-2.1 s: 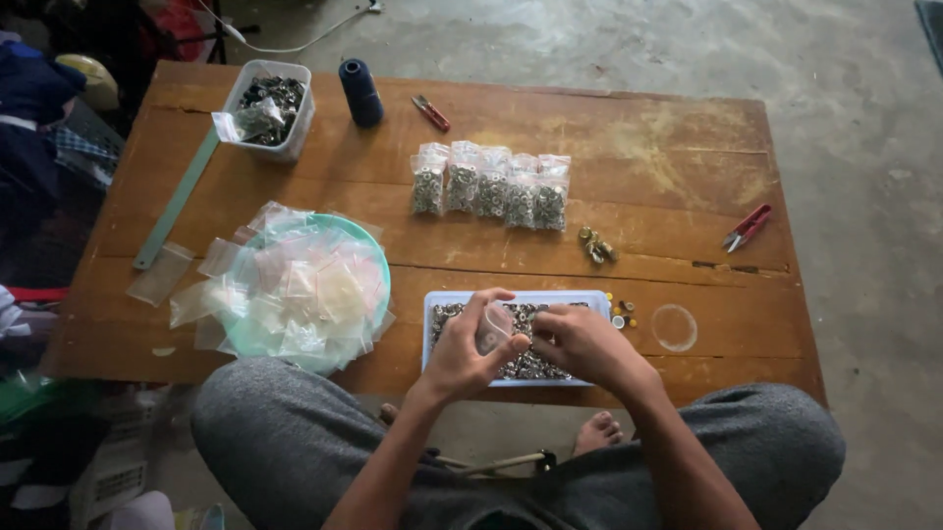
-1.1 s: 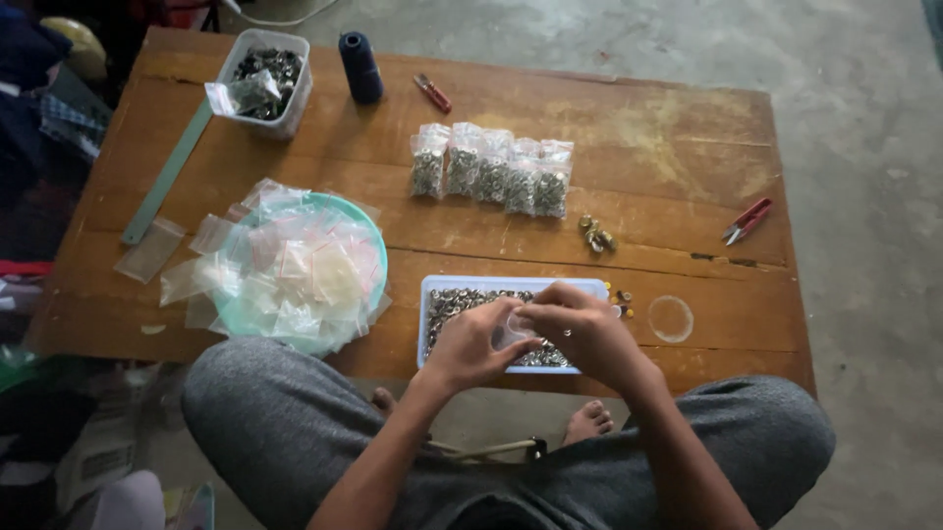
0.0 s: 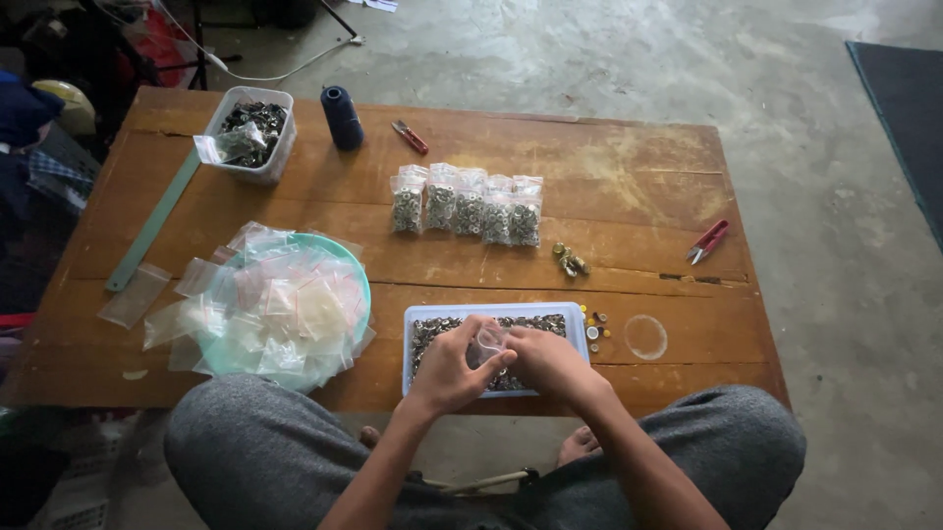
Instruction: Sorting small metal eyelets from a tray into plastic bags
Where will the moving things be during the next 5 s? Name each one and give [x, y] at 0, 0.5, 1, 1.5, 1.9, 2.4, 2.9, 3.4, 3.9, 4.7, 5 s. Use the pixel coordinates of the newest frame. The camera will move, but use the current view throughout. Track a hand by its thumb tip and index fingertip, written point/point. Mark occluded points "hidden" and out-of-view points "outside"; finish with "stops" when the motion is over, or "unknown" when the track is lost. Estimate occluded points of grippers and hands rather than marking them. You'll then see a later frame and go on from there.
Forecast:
left hand: [515, 357]/[499, 331] [513, 355]/[498, 331] [519, 360]/[501, 317] [521, 363]/[510, 357] [514, 360]/[505, 350] [521, 361]/[510, 360] [522, 361]/[505, 360] [522, 365]/[508, 373] [515, 371]/[495, 377] [515, 347]/[511, 357] [517, 364]/[510, 362]
right hand: [512, 365]/[504, 356] [516, 331]/[511, 324] [507, 341]/[505, 336] [514, 336]/[506, 333] [513, 346]/[495, 344] [515, 349]/[494, 348] [519, 345]/[497, 346] [509, 356]/[500, 348] [506, 369]/[503, 370] [500, 356]/[506, 362] [502, 348]/[513, 350]

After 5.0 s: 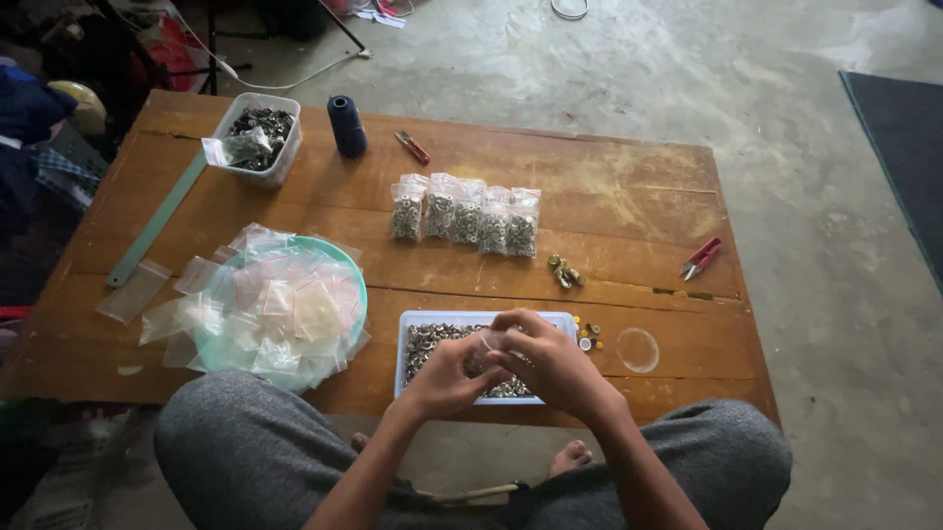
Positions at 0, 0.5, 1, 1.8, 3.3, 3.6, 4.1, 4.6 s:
small clear zip bag: [485, 350] [476, 349] [474, 354] [470, 350] [478, 357] [472, 351] [475, 352] [453, 341]
left hand: [509, 370]/[501, 368] [505, 372]/[497, 349] [506, 379]/[494, 352] [500, 364]/[494, 348] [511, 385]/[484, 356] [507, 373]/[482, 353] [506, 372]/[484, 349] [487, 337]/[470, 333]
right hand: [494, 353]/[504, 356] [508, 374]/[506, 355] [516, 367]/[510, 363] [512, 355]/[505, 352] [506, 379]/[502, 371] [510, 361]/[502, 362] [496, 345]/[490, 341] [450, 368]/[461, 367]

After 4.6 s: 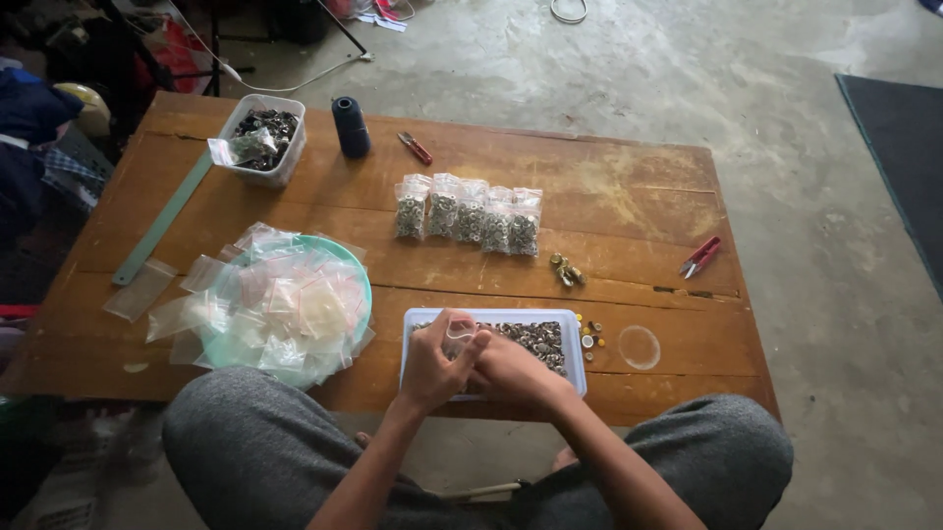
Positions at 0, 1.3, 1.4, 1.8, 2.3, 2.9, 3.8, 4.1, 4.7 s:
small clear zip bag: [458, 337] [466, 341] [467, 341] [470, 344] [480, 346] [481, 346] [485, 353] stops
left hand: [493, 333]/[475, 329] [498, 339]/[485, 336] [497, 339]/[484, 336] [502, 339]/[489, 339] [506, 354]/[494, 344] [506, 352]/[491, 344] [510, 363]/[494, 350] stops
right hand: [456, 364]/[466, 363] [513, 359]/[515, 349] [513, 358]/[518, 350] [515, 338]/[510, 331] [503, 339]/[494, 329] [505, 339]/[499, 327] [499, 352]/[490, 344] [502, 347]/[489, 335] [500, 343]/[492, 333]

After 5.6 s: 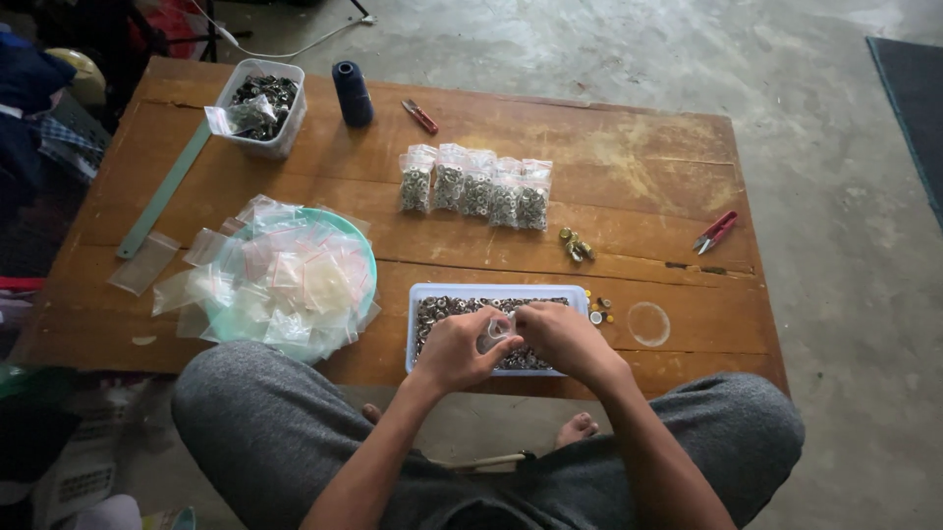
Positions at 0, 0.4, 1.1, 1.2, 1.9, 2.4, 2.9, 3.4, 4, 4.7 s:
right hand: [525, 335]/[522, 332] [515, 316]/[509, 304] [514, 311]/[510, 307] [517, 314]/[514, 312] [522, 335]/[521, 330] [515, 316]/[507, 317] [511, 324]/[499, 320] [513, 325]/[501, 322] [514, 321]/[504, 315] [510, 329]/[509, 322]

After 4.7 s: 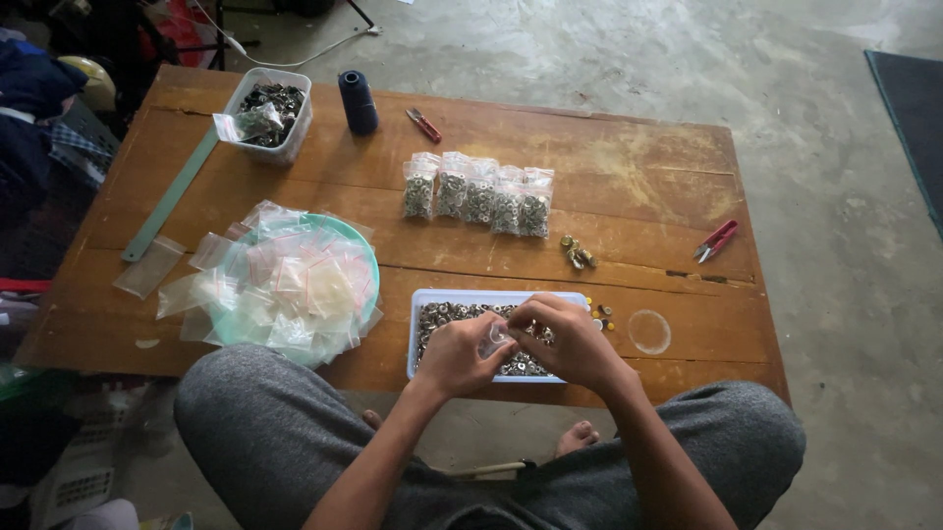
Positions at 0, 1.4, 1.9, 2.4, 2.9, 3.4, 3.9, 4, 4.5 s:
small clear zip bag: [494, 337] [487, 331] [492, 333] [483, 330] [477, 326] [480, 326] [489, 326] stops
left hand: [515, 348]/[505, 331] [516, 335]/[503, 326] [520, 337]/[506, 329] [515, 331]/[500, 326] [507, 324]/[494, 320] [506, 324]/[496, 321] [514, 329]/[502, 324] stops

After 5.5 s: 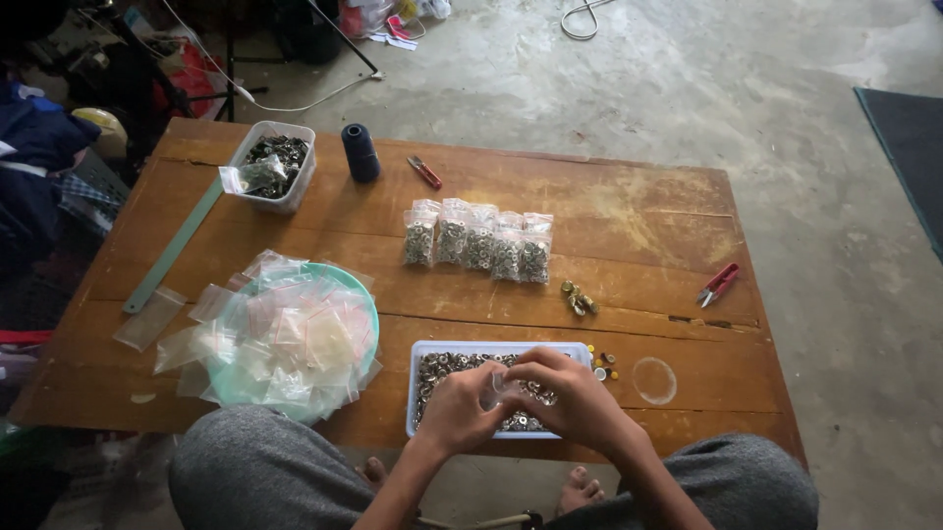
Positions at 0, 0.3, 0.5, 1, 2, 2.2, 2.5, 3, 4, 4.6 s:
right hand: [507, 399]/[507, 379] [527, 379]/[527, 374] [525, 384]/[523, 374] [526, 380]/[525, 371] [519, 388]/[516, 379] [522, 386]/[520, 377] [521, 386]/[517, 375] [520, 387]/[519, 379] [525, 381]/[526, 376] [511, 396]/[515, 386]

